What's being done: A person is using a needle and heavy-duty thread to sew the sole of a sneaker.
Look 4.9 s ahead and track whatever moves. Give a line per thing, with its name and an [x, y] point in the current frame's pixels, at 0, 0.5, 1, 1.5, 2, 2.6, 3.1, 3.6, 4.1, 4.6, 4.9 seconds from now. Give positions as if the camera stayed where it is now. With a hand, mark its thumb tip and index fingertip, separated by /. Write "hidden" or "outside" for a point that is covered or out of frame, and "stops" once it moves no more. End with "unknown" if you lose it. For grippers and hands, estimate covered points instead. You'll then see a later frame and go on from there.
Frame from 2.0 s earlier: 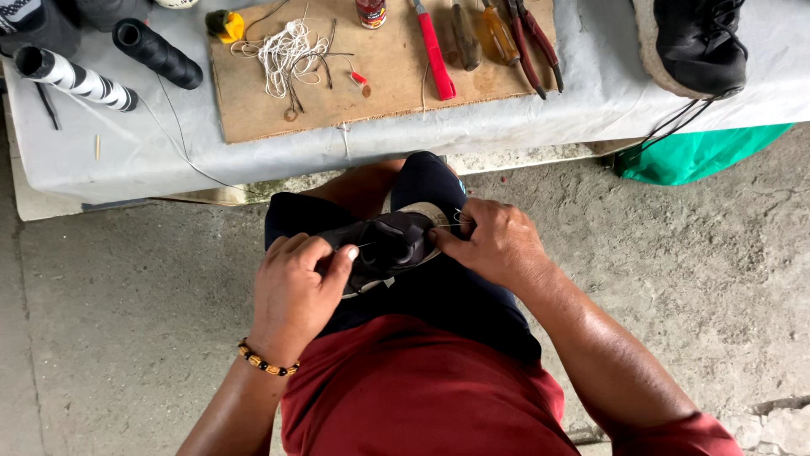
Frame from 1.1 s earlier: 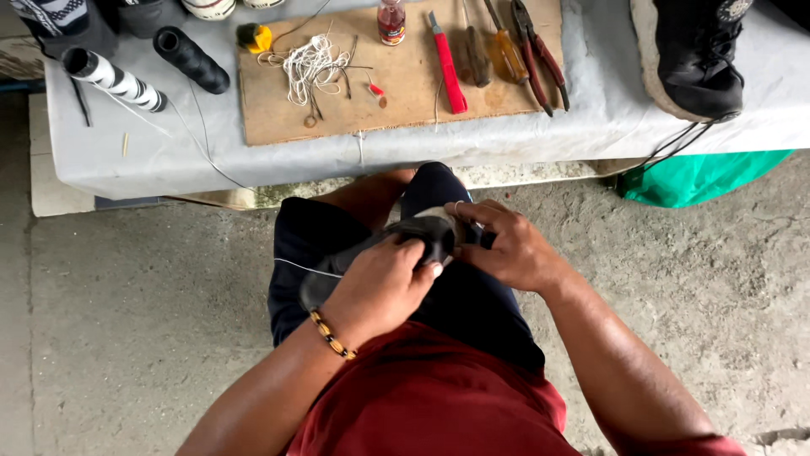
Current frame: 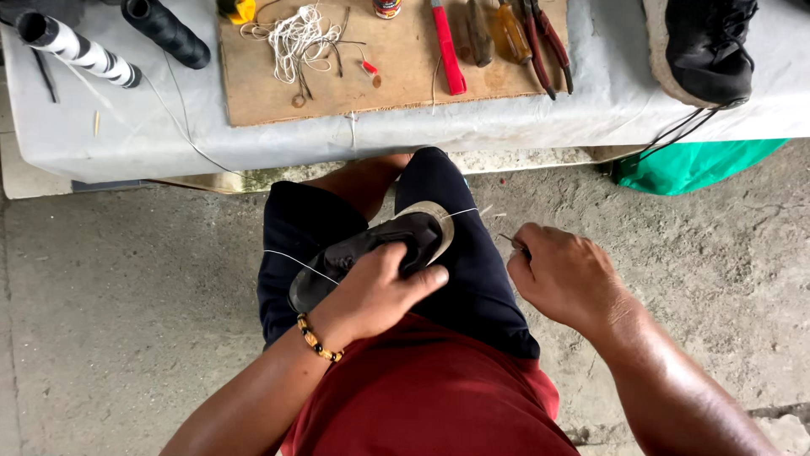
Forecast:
black sneaker with pale sole: [370, 253] [376, 253] [376, 250] [375, 248] [374, 246] [369, 242] [392, 237] [381, 251] [392, 239] [379, 244] [373, 247]
black-handled stitching awl: [519, 247] [493, 252] [483, 246] [482, 246] [458, 233] [448, 236] [470, 221] [472, 224] [472, 228] [463, 229] [455, 235]
white stitching thread: [461, 213] [461, 213] [461, 213] [461, 213] [461, 213] [461, 213] [461, 213] [270, 265] [404, 254] [308, 248] [307, 253]
left hand: [445, 277]/[413, 279] [436, 244]/[437, 259] [425, 247]/[432, 254] [427, 244]/[430, 255] [431, 242]/[434, 253] [427, 240]/[435, 242] [397, 246]/[389, 236] [383, 273]/[371, 246] [369, 271]/[383, 275] [394, 257]/[390, 261] [399, 264]/[402, 266]
right hand: [511, 247]/[519, 245] [485, 263]/[472, 242] [469, 246]/[452, 225] [469, 241]/[452, 224] [460, 236]/[449, 233] [450, 242]/[444, 234] [456, 234]/[457, 217] [461, 234]/[456, 218] [461, 236]/[460, 221] [453, 234]/[472, 229] [450, 235]/[464, 232]

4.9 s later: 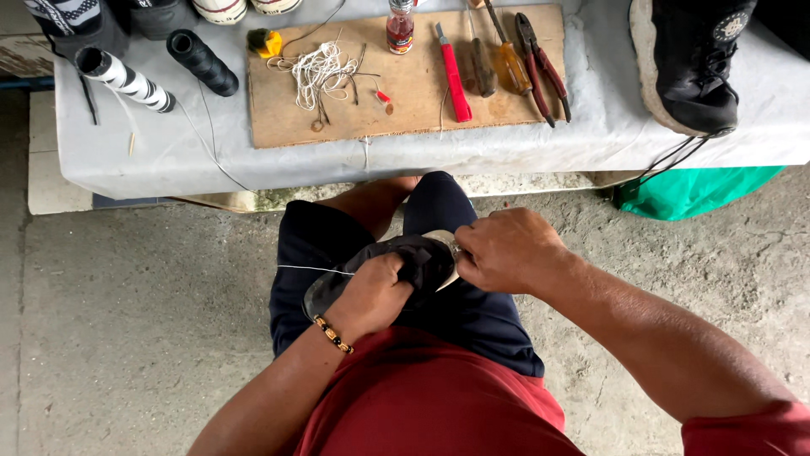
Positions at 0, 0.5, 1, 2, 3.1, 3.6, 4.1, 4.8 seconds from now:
black sneaker with pale sole: [382, 263] [383, 261] [384, 263] [392, 268] [403, 264] [394, 262] [393, 264] [399, 259]
black-handled stitching awl: [461, 252] [460, 253] [483, 248] [532, 233] [496, 238] [495, 243] [501, 244] [514, 273]
white stitching thread: [319, 269] [315, 268] [464, 237] [473, 234] [470, 236] [471, 239] [472, 241] [496, 232]
left hand: [407, 280]/[410, 282] [408, 285]/[416, 277] [410, 279]/[409, 284] [406, 276]/[410, 277] [395, 286]/[415, 280] [414, 272]/[423, 271] [412, 279]/[421, 268] [408, 267]/[416, 252]
right hand: [457, 252]/[470, 250] [457, 252]/[464, 244] [454, 253]/[495, 246] [513, 231]/[511, 235] [484, 243]/[482, 225] [481, 248]/[478, 230] [488, 247]/[486, 231] [527, 248]/[504, 249]

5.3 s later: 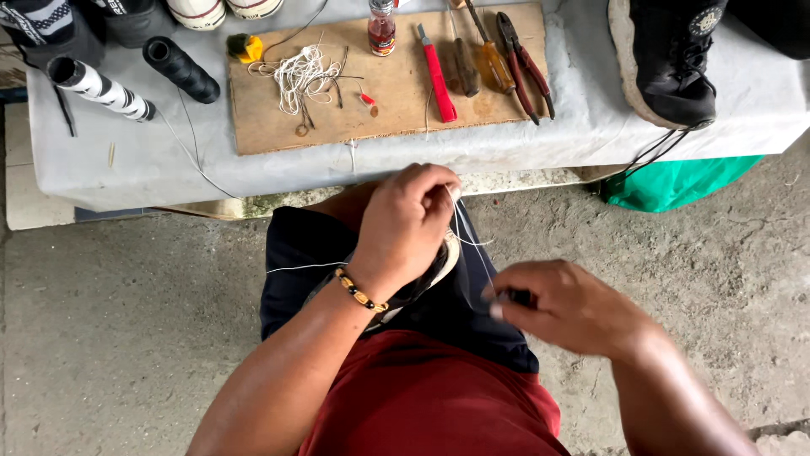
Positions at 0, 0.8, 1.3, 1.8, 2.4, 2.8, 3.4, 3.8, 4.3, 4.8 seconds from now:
black sneaker with pale sole: [402, 289] [403, 262] [398, 264] [396, 264] [390, 261] [394, 262] [389, 276] [385, 276] [380, 279] [376, 267]
black-handled stitching awl: [514, 296] [609, 243] [479, 244] [524, 266] [467, 248] [468, 248] [467, 247] [467, 246] [514, 238] [509, 268]
white stitching thread: [468, 234] [504, 205] [466, 231] [480, 235] [454, 238] [452, 243] [449, 246] [450, 246] [460, 232] [463, 235]
left hand: [450, 189]/[457, 189] [390, 248]/[402, 232] [389, 283]/[383, 266] [380, 283]/[355, 316] [400, 278]/[395, 275] [394, 277]/[382, 278] [373, 269]/[348, 288] [366, 271]/[344, 288] [344, 265]/[327, 255] [442, 288]/[412, 284]
right hand: [498, 301]/[486, 294] [577, 239]/[602, 157] [463, 251]/[454, 212] [516, 235]/[512, 258] [439, 256]/[464, 239] [435, 255]/[467, 251] [436, 256]/[467, 253] [437, 253]/[467, 254] [489, 235]/[495, 232] [495, 271]/[482, 252]

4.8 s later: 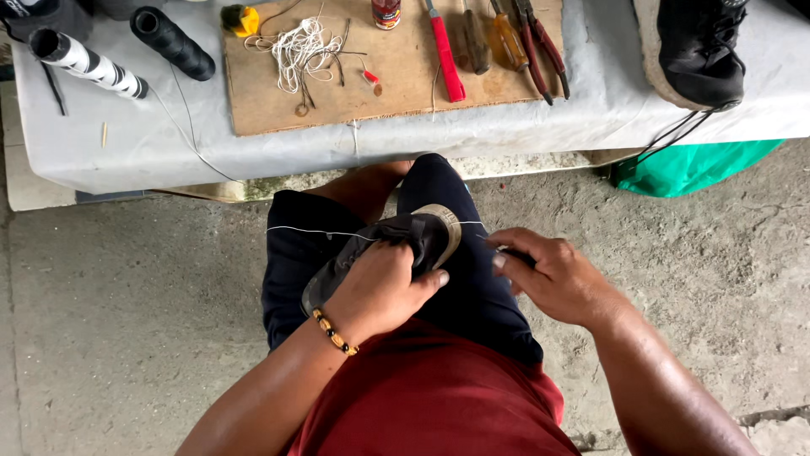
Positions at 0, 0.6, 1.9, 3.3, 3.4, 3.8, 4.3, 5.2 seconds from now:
black sneaker with pale sole: [380, 253] [382, 251] [378, 245] [389, 240] [387, 255] [380, 247] [373, 252] [368, 266]
black-handled stitching awl: [516, 256] [488, 245] hidden [459, 221] [459, 222] [455, 225] [449, 228] [459, 220]
white stitching thread: [471, 223] [471, 223] [471, 223] [383, 272] [384, 245] [304, 247] [305, 250] [348, 255]
left hand: [447, 276]/[416, 271] [436, 254]/[439, 250] [441, 248]/[443, 238] [374, 268]/[383, 280] [377, 249]/[382, 258] [386, 248]/[385, 259] [398, 261]/[406, 264] [310, 263]/[316, 265]
right hand: [502, 259]/[489, 239] [471, 242]/[456, 218] [440, 241]/[444, 235] [447, 227]/[447, 212] [447, 229]/[452, 216] [445, 228]/[458, 224] [439, 232]/[448, 223] [452, 228]/[458, 223]

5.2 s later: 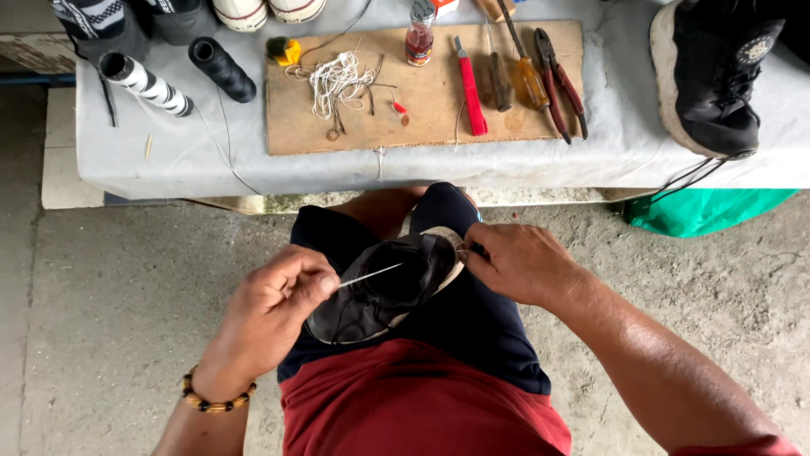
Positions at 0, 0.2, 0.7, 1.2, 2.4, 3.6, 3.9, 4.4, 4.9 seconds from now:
black sneaker with pale sole: [382, 286] [390, 284] [392, 270] [392, 277] [392, 278] [397, 266] [398, 263] [394, 264] [403, 265]
black-handled stitching awl: [475, 248] [474, 247] hidden hidden [503, 256] [488, 247] [491, 246] [483, 242] [495, 250]
white stitching thread: [367, 275] [380, 271] [324, 261] [324, 265] [475, 243] [464, 244] stops
left hand: [330, 280]/[336, 283] [347, 272]/[361, 273] [398, 281]/[394, 285] [411, 289]/[414, 285] [406, 281]/[410, 282] [408, 279]/[412, 279] [403, 277]/[410, 274] [403, 279]/[408, 277] [408, 266]/[414, 260]
right hand: [468, 255]/[473, 251] [464, 254]/[474, 248] [459, 254]/[476, 255] [452, 258]/[470, 254] [468, 261]/[483, 252] [476, 250]/[469, 232] [483, 250]/[476, 232] [479, 249]/[472, 235] [487, 252]/[481, 239]

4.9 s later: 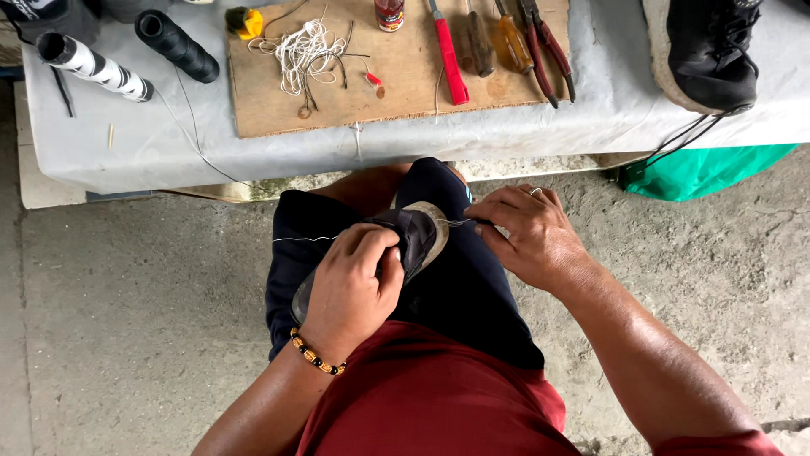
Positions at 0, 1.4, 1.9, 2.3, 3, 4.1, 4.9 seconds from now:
black sneaker with pale sole: [382, 246] [325, 270] [325, 270] [325, 270] [392, 250] [386, 245] [383, 258]
black-handled stitching awl: [483, 224] [472, 215] [567, 265] [601, 253] [475, 228] [475, 230] [461, 233]
white stitching thread: [456, 223] [466, 211] [484, 219] [510, 195] [455, 222] [455, 224] [446, 230]
left hand: [392, 247]/[398, 239] [455, 199]/[454, 194] [459, 223]/[471, 217] [491, 214]/[494, 199] [383, 256]/[383, 247] [396, 262]/[391, 256] [365, 255]/[338, 279]
right hand: [475, 228]/[468, 214] [443, 214]/[446, 216] [518, 272]/[513, 263] [561, 234]/[562, 223] [460, 228]/[465, 220] [445, 234]/[457, 206] [432, 236]/[462, 233]

